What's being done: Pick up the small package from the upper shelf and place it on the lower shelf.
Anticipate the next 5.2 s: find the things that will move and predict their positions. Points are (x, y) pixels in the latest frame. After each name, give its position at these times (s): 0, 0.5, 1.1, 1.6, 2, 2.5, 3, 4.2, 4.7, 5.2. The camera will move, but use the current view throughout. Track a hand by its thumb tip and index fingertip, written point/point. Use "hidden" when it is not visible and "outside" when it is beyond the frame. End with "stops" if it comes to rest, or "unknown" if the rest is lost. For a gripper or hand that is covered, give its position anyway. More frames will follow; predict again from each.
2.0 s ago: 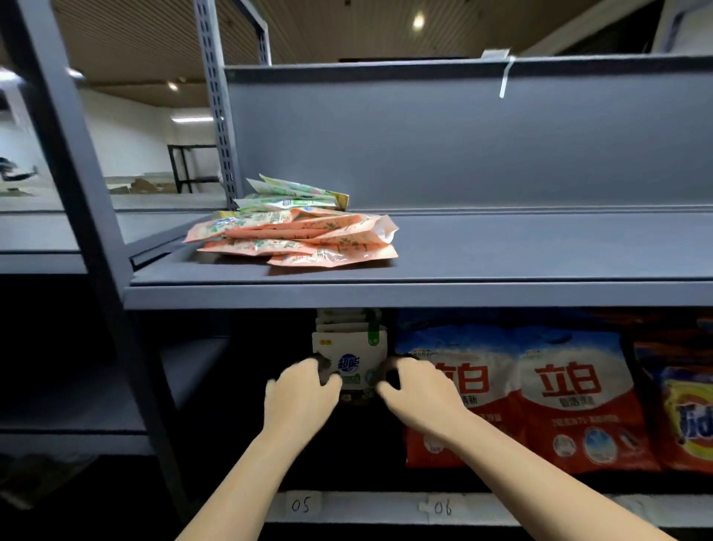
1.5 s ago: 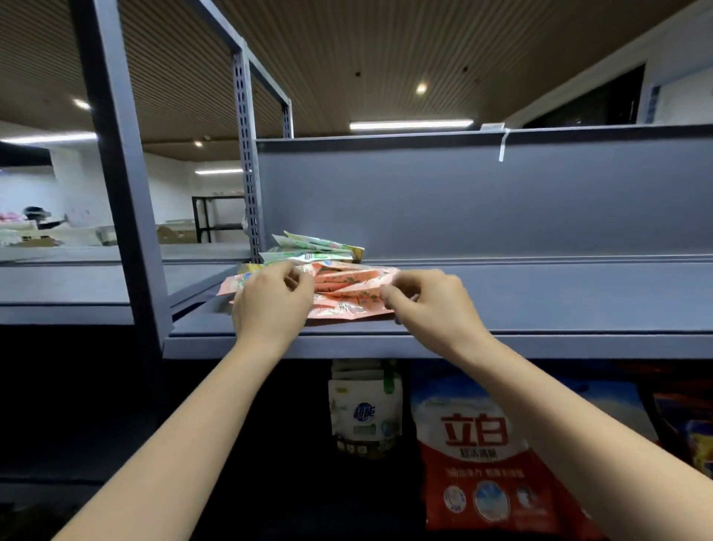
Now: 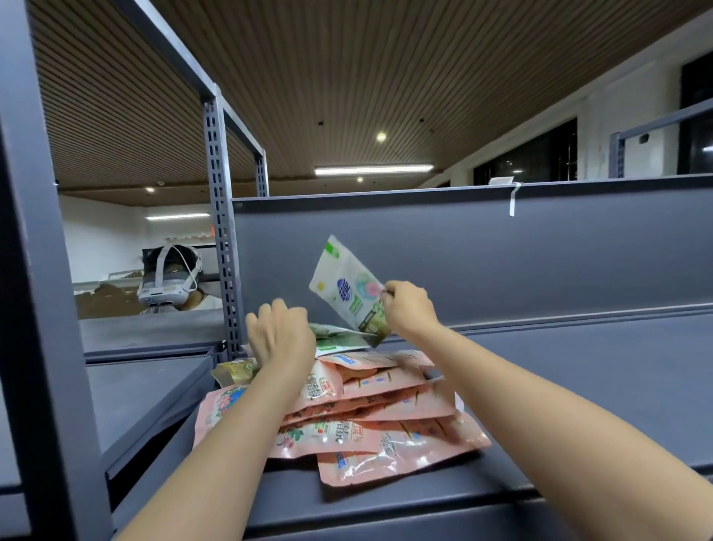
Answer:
white and green laundry pod pouch: (351, 290) (431, 303) (520, 335) (520, 330) (535, 328) (561, 359) outside outside outside outside
white and green laundry pod pouch: (332, 334) (344, 292) (462, 357) (432, 379) (424, 374) (413, 389) outside outside outside outside
left hand: (288, 320)/(298, 322) (303, 285)/(299, 297) (437, 346)/(422, 346) (397, 351)/(386, 363) (383, 350)/(377, 350) (360, 383)/(364, 386) outside outside outside outside
right hand: (390, 294)/(380, 302) (452, 316)/(457, 316) (539, 352)/(523, 356) (550, 352)/(521, 365) (556, 357)/(537, 372) (604, 352)/(583, 385) outside outside outside outside

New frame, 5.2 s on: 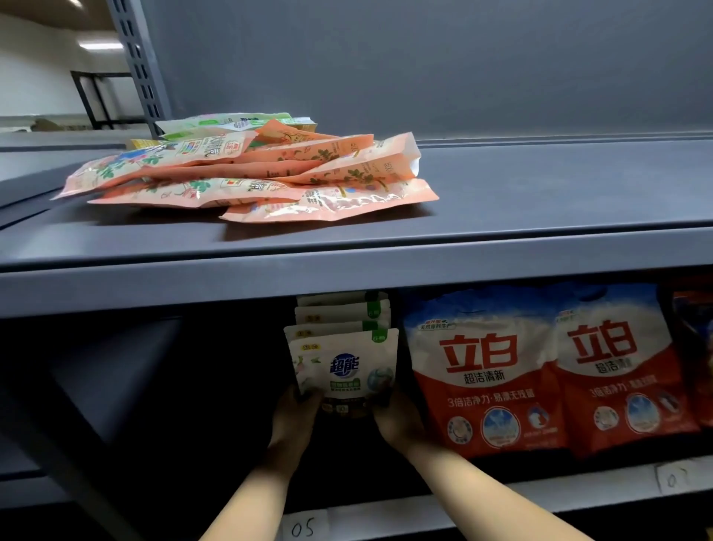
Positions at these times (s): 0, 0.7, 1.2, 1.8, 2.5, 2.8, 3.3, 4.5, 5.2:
white and green laundry pod pouch: (226, 120) (226, 120) (226, 120) (226, 120) (234, 126) (241, 116) outside (488, 89) (502, 75)
white and green laundry pod pouch: hidden hidden hidden hidden (233, 146) (241, 140) (288, 60) (337, 71) (339, 57)
left hand: (322, 392)/(310, 370) (321, 395)/(309, 376) (324, 319)/(310, 368) (154, 57)/(164, 78) (193, 140)/(205, 137) (178, 125)/(199, 123) outside outside (282, 68)/(292, 55)
right hand: (374, 396)/(379, 377) (382, 410)/(391, 381) (394, 365)/(392, 355) (302, 60)/(300, 83) (288, 121)/(285, 120) (304, 97)/(301, 105) outside outside (574, 58)/(544, 81)

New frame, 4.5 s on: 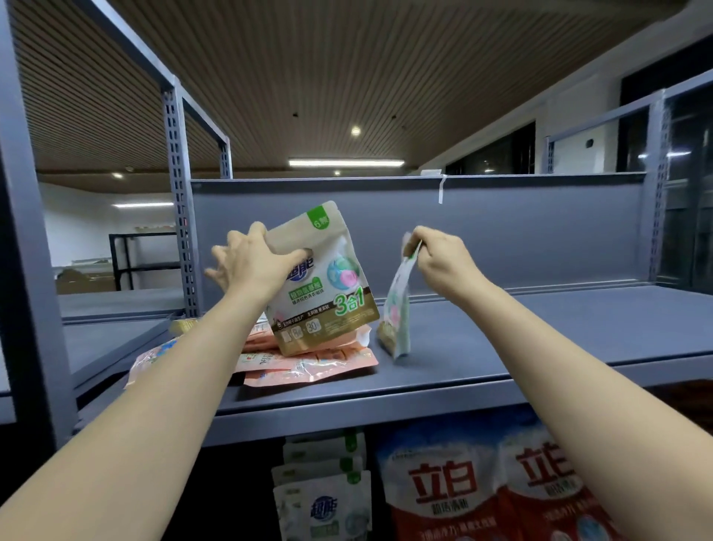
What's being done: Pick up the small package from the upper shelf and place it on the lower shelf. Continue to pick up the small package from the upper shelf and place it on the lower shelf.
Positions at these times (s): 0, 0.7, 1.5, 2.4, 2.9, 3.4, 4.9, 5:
white and green laundry pod pouch: (398, 301) (403, 296) (451, 448) outside outside outside outside outside
white and green laundry pod pouch: (317, 279) (318, 275) (331, 514) (319, 505) (322, 502) (333, 499) stops
left hand: (306, 250)/(268, 247) (285, 293)/(291, 287) (247, 466)/(257, 498) outside/(298, 533) outside outside (222, 313)/(220, 332) (211, 300)/(209, 314)
right hand: (430, 249)/(408, 253) (439, 286)/(424, 299) (511, 404)/(478, 411) (404, 540)/(394, 539) outside outside (326, 351)/(335, 366) (317, 322)/(323, 337)

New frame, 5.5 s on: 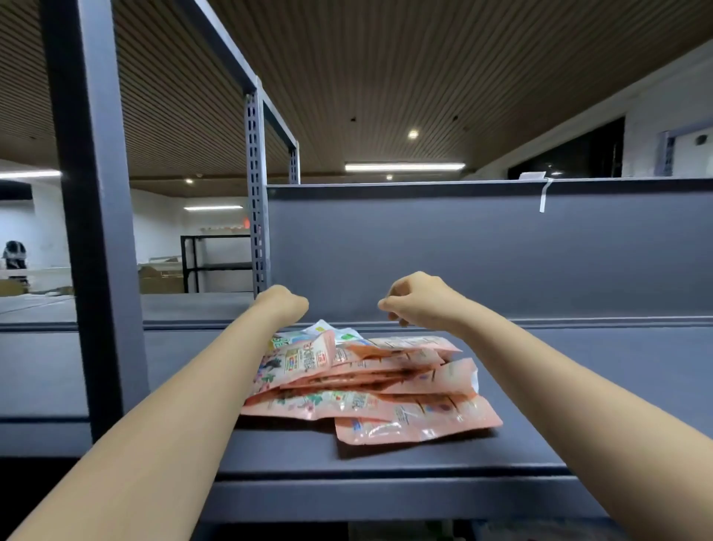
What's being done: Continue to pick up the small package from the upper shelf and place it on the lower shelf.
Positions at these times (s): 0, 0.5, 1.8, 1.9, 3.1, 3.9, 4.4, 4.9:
white and green laundry pod pouch: (312, 335) (313, 330) (294, 300) (292, 285) (278, 272) (274, 295) (273, 282) (239, 355)
white and green laundry pod pouch: hidden hidden (336, 337) (318, 340) (345, 311) (350, 283) (378, 278) (469, 332)
left hand: (296, 306)/(284, 307) (287, 332)/(282, 339) (269, 287)/(252, 290) (267, 280)/(254, 283) (263, 285)/(254, 284) (255, 300)/(254, 296) (246, 293)/(255, 288) (153, 378)/(187, 373)
right hand: (383, 302)/(388, 315) (364, 323)/(369, 327) (322, 347)/(347, 349) (326, 348)/(348, 348) (380, 298)/(360, 290) (361, 286)/(354, 292) (414, 283)/(400, 286) (556, 376)/(536, 351)

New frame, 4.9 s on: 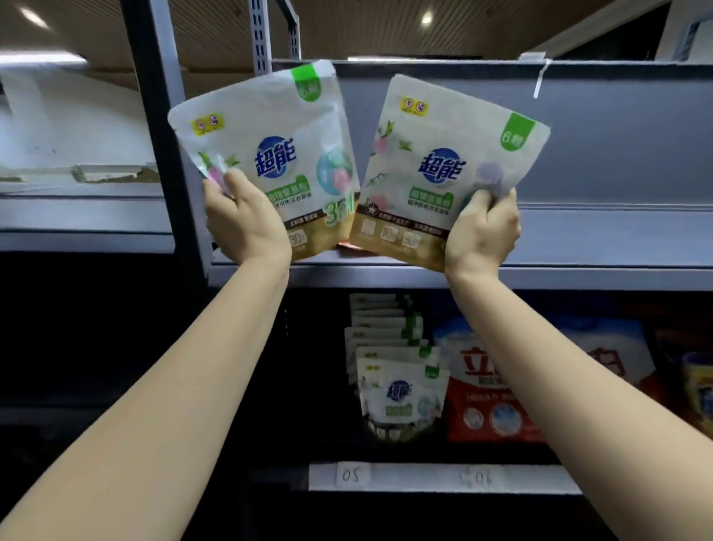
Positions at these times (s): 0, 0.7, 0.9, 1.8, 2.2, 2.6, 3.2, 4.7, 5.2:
white and green laundry pod pouch: (273, 165) (348, 370) (355, 400) (392, 420) (410, 420) (393, 406) (398, 409) (408, 365) (408, 365)
white and green laundry pod pouch: (442, 175) (424, 385) (417, 414) (410, 373) (400, 366) stops
pink floral detergent pouch: hidden hidden hidden (423, 207) (423, 207) (423, 207) (423, 207) (423, 207) (402, 207)
pink floral detergent pouch: hidden hidden hidden hidden hidden hidden hidden (376, 213) (362, 207)
left hand: (217, 175)/(236, 183) (302, 349)/(316, 363) (314, 382)/(317, 376) (361, 409)/(357, 405) (394, 436)/(372, 410) (372, 434)/(369, 400) (388, 435)/(359, 407) (349, 208)/(349, 199) (348, 215)/(358, 207)
right hand: (493, 188)/(485, 178) (455, 378)/(445, 378) (437, 404)/(434, 398) (425, 450)/(426, 442) (440, 448)/(436, 437) (422, 435)/(421, 415) (430, 432)/(427, 406) (450, 197)/(446, 207) (437, 209)/(419, 211)

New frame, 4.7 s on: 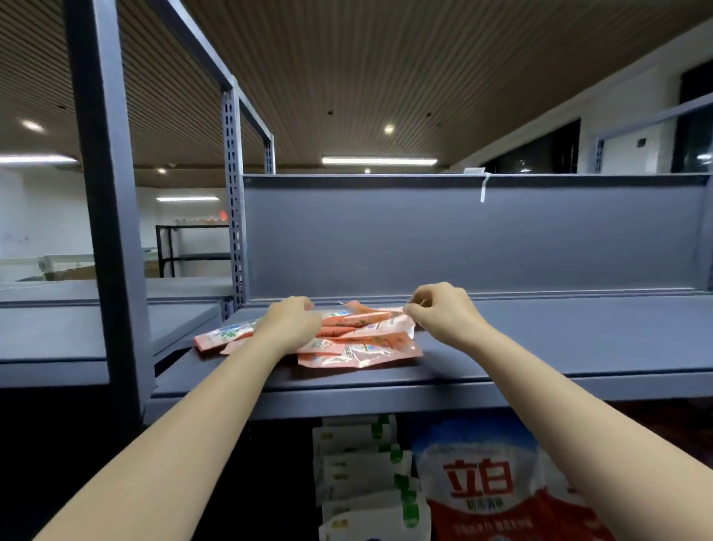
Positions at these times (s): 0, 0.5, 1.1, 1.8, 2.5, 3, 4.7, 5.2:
pink floral detergent pouch: (379, 309) (367, 309) (400, 251) (420, 275) (399, 274) (402, 289) hidden hidden
pink floral detergent pouch: (340, 319) (325, 314) (341, 311) (348, 282) (326, 275) (272, 292) hidden hidden
left hand: (311, 317)/(313, 305) (311, 322)/(322, 311) (317, 304)/(321, 318) (338, 271)/(344, 283) (326, 256)/(319, 256) (247, 279)/(260, 294) unknown
right hand: (410, 306)/(407, 315) (401, 310)/(385, 311) (440, 247)/(430, 247) (428, 275)/(430, 275) (420, 271)/(408, 267) (435, 282)/(414, 295) unknown

